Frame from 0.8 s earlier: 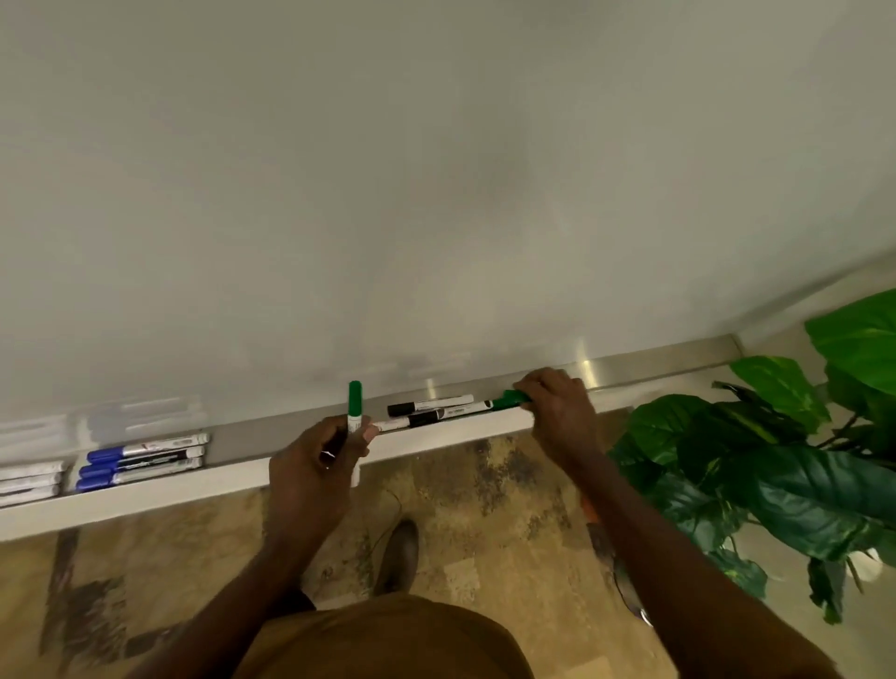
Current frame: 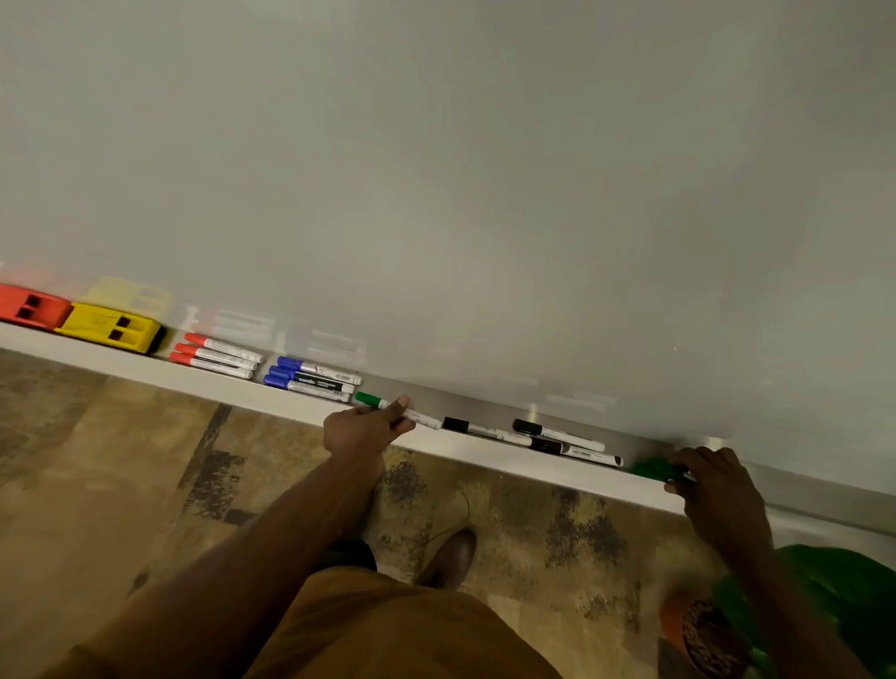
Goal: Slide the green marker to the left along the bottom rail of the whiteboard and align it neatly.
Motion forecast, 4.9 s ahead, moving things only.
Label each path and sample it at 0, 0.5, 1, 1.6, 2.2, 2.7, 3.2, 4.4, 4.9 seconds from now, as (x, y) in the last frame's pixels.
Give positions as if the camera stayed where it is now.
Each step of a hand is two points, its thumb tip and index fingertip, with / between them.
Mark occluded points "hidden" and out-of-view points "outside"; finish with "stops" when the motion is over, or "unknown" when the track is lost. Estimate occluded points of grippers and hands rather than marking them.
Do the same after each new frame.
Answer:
pair of green-capped markers: (669, 472) (634, 450) (446, 401) (384, 388) (384, 391) (381, 391) (380, 391) hidden hidden
left hand: (409, 399)/(395, 415) (418, 392)/(399, 412) (411, 408)/(398, 430) (396, 421)/(389, 430) (395, 419)/(389, 436) (394, 424)/(391, 441) (394, 422)/(391, 443) (377, 434)/(382, 447) (380, 428)/(382, 447)
right hand: (683, 507)/(674, 477) (657, 475)/(646, 452) (463, 413)/(457, 396) (400, 402)/(403, 392) (389, 394)/(401, 380) (390, 391)/(394, 388) (389, 407)/(393, 391) (375, 398)/(358, 384) (378, 403)/(360, 384)

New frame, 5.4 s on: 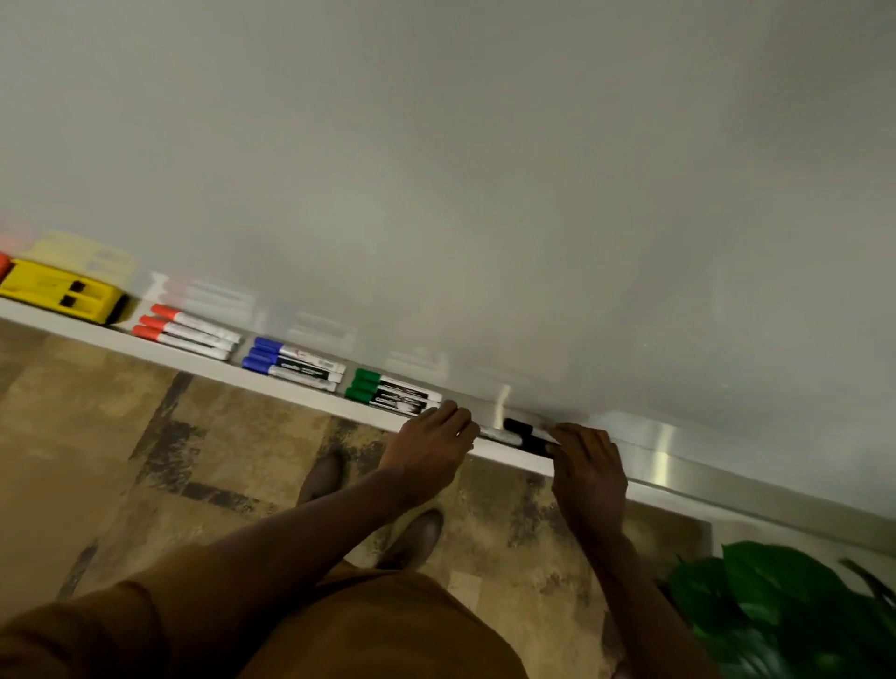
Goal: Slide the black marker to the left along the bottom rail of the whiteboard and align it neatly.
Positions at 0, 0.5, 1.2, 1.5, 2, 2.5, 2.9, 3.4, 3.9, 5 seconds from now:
black-capped marker: (487, 433) (498, 436) (509, 438) (493, 434) (481, 429) (480, 430) (480, 429) (476, 428) stops
pair of black-capped markers: (546, 442) (566, 450) (596, 451) (579, 437) (506, 423) (506, 428) (501, 422) (493, 418) stops
left hand: (460, 439)/(463, 430) (465, 449)/(480, 433) (482, 460)/(488, 431) (491, 494)/(495, 441) (482, 505)/(485, 464) (480, 507)/(483, 470) (482, 514)/(486, 476) (477, 518)/(480, 479) (474, 509)/(474, 480) (460, 511)/(464, 478)
right hand: (562, 461)/(556, 436) (572, 470)/(569, 437) (623, 492)/(610, 462) (601, 468)/(596, 443) (537, 444)/(524, 426) (532, 443)/(521, 425) (516, 427)/(514, 416) (505, 438)/(505, 412) (501, 439)/(498, 420) (491, 427)/(495, 417)

